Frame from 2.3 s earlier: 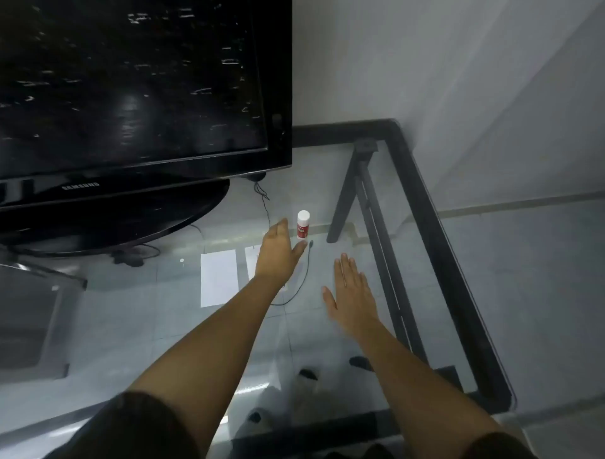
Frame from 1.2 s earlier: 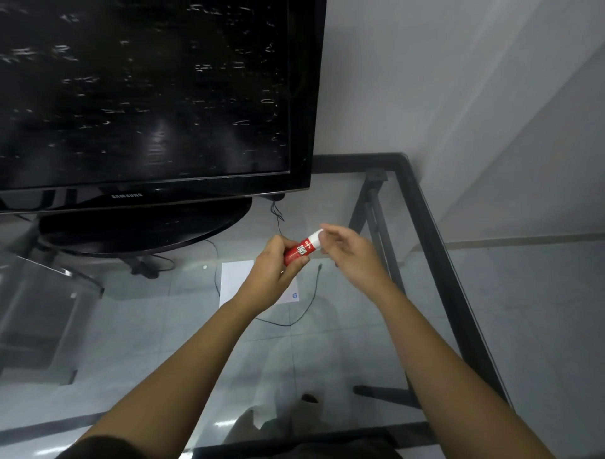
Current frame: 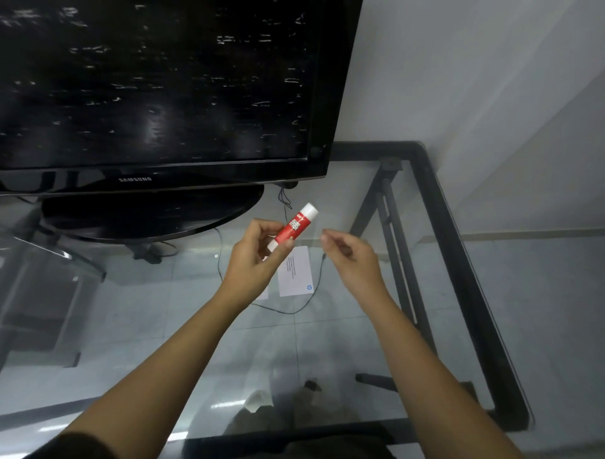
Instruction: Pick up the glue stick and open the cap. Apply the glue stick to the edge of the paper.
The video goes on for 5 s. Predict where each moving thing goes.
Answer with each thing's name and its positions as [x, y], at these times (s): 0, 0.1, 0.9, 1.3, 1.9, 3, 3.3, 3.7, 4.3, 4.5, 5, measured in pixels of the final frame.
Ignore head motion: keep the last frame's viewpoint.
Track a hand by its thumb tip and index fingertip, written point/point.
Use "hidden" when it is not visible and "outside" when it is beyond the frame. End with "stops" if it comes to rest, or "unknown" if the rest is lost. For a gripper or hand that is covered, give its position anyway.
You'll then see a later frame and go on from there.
red and white glue stick: [293, 227] [306, 235] [276, 231] [278, 228] [276, 225] [249, 208] [241, 226] [266, 261] [276, 299] [275, 313] [281, 279]
white paper with printed text: [295, 272] [295, 272] [295, 272] [295, 272] [295, 272] [295, 272] [292, 272] [299, 307] stops
left hand: [295, 243]/[288, 231] [305, 247]/[301, 237] [268, 257]/[267, 239] [269, 254]/[260, 242] [265, 250]/[254, 235] [236, 232]/[233, 219] [226, 245]/[224, 235] [249, 271]/[249, 264] [284, 307]/[279, 296] [286, 323]/[285, 312] [288, 288]/[285, 280]
right hand: [321, 235]/[319, 231] [317, 235]/[310, 237] [286, 223]/[282, 226] [285, 217]/[281, 221] [285, 215]/[285, 215] [284, 249]/[300, 220] [298, 280]/[302, 253] [301, 319]/[308, 285] [300, 326]/[311, 284] stops

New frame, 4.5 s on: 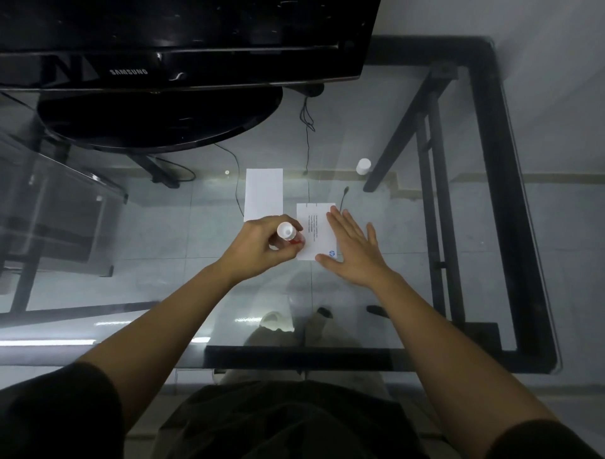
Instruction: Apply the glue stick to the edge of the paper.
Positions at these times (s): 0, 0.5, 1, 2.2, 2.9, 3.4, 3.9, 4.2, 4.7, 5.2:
red and white glue stick: [289, 236] [297, 199] [303, 214] [312, 214] [318, 197] [323, 206] [326, 230] [327, 187] [298, 169] [346, 152]
left hand: [301, 246]/[300, 235] [305, 211]/[302, 201] [311, 227]/[309, 216] [319, 226]/[317, 215] [324, 208]/[320, 199] [329, 219]/[327, 208] [331, 241]/[331, 227] [334, 200]/[332, 190] [300, 174]/[296, 170] [349, 164]/[345, 144]
right hand: [316, 253]/[331, 209] [316, 253]/[332, 209] [316, 253]/[332, 207] [315, 254]/[336, 204] [316, 254]/[350, 205] stops

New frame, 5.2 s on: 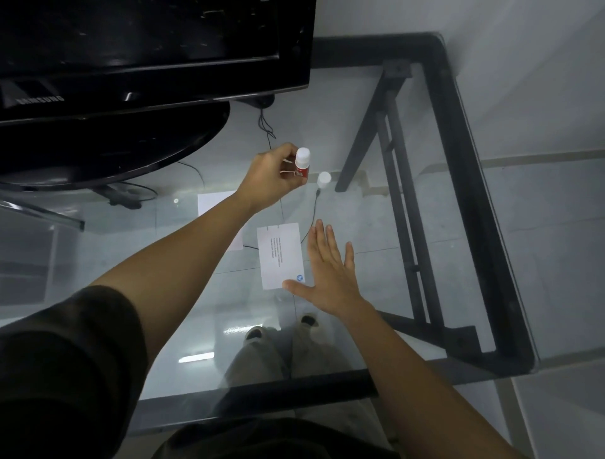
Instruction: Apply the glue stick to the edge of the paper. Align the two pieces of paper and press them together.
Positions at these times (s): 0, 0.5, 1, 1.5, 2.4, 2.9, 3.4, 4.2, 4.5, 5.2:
white paper with printed text: [281, 256] [281, 256] [285, 258] [281, 245] [329, 220] [281, 210] [265, 240] stops
blank white paper: [216, 210] [216, 210] [216, 210] [216, 210] [258, 246] [190, 294] [190, 294] hidden hidden hidden
left hand: [306, 180]/[300, 159] [269, 235]/[265, 211] [283, 255]/[270, 241] [271, 232]/[255, 203] [267, 259]/[264, 234] [264, 207]/[265, 219] [247, 215]/[248, 224] [249, 219]/[241, 216] [247, 219]/[241, 217] [251, 218]/[229, 212]
right hand: [281, 279]/[310, 224] [280, 281]/[311, 224] [281, 279]/[311, 223] [283, 256]/[290, 235] [332, 227]/[338, 214] [287, 242]/[286, 217] [278, 210]/[284, 202] [283, 212]/[287, 215] [284, 211]/[288, 214] [282, 211]/[293, 202]

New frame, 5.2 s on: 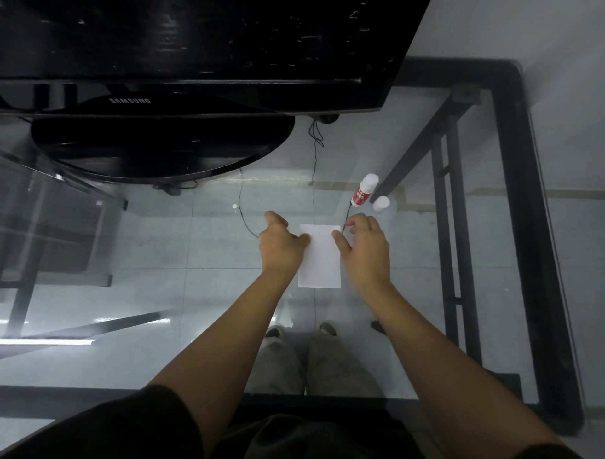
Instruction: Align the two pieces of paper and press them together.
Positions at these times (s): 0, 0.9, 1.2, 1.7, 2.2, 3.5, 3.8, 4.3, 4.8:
left hand: [305, 233]/[285, 225] [303, 266]/[318, 228] [296, 309]/[318, 269] [310, 269]/[304, 235] stops
right hand: [336, 230]/[348, 222] [329, 265]/[334, 227] [329, 264]/[334, 226] [328, 264]/[334, 225] [319, 307]/[318, 270] [327, 267]/[335, 230] [328, 253]/[335, 218] [330, 267]/[338, 231] [324, 280]/[326, 242]

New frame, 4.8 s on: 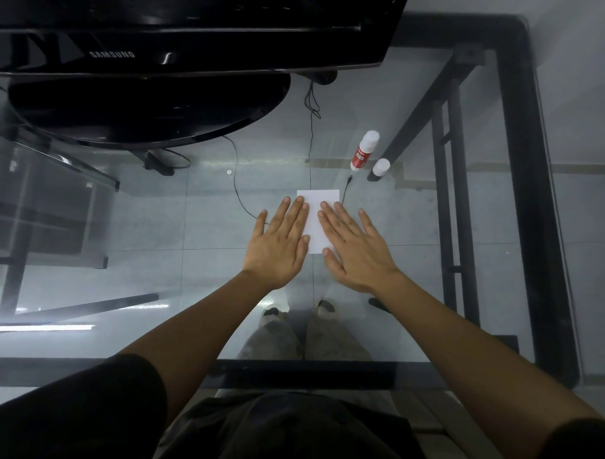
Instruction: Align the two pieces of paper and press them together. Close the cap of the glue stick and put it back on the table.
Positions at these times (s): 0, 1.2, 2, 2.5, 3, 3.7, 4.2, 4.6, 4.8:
red and white glue stick: [362, 154] [362, 154] [362, 154] [362, 154] [360, 142] outside outside outside outside
left hand: [307, 235]/[301, 202] [299, 222]/[307, 192] [308, 218]/[299, 185] [339, 187]/[324, 150] [368, 151]/[356, 141] outside outside/[336, 2] outside/[336, 22] outside
right hand: [323, 245]/[325, 207] [326, 243]/[334, 191] [326, 243]/[335, 190] [368, 220]/[393, 184] [378, 223]/[401, 193] outside outside outside outside

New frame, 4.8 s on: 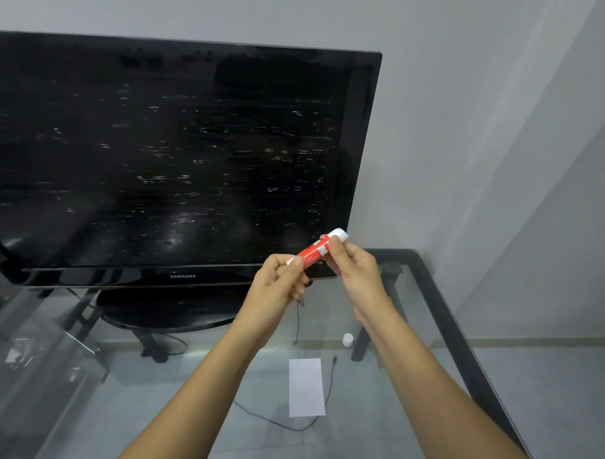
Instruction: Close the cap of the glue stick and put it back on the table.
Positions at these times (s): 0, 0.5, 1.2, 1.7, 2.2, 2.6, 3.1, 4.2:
red and white glue stick: [315, 251] [314, 254] [310, 259] [312, 274] [309, 299] [311, 296] [320, 303] [337, 345]
white glue stick cap: [348, 340] [348, 340] [348, 340] [348, 340] [348, 341] [341, 288] [340, 292] [340, 334]
left hand: [295, 251]/[303, 266] [291, 257]/[302, 281] [289, 259]/[291, 290] [307, 295]/[297, 283] [306, 316]/[297, 307] [308, 311]/[299, 304] [312, 319]/[306, 302] [280, 374]/[266, 352]
right hand: [329, 240]/[314, 244] [325, 242]/[311, 243] [323, 245]/[309, 247] [335, 263]/[322, 269] [348, 348]/[346, 333] [341, 293]/[340, 286] [342, 295]/[341, 280] [333, 345]/[336, 334]

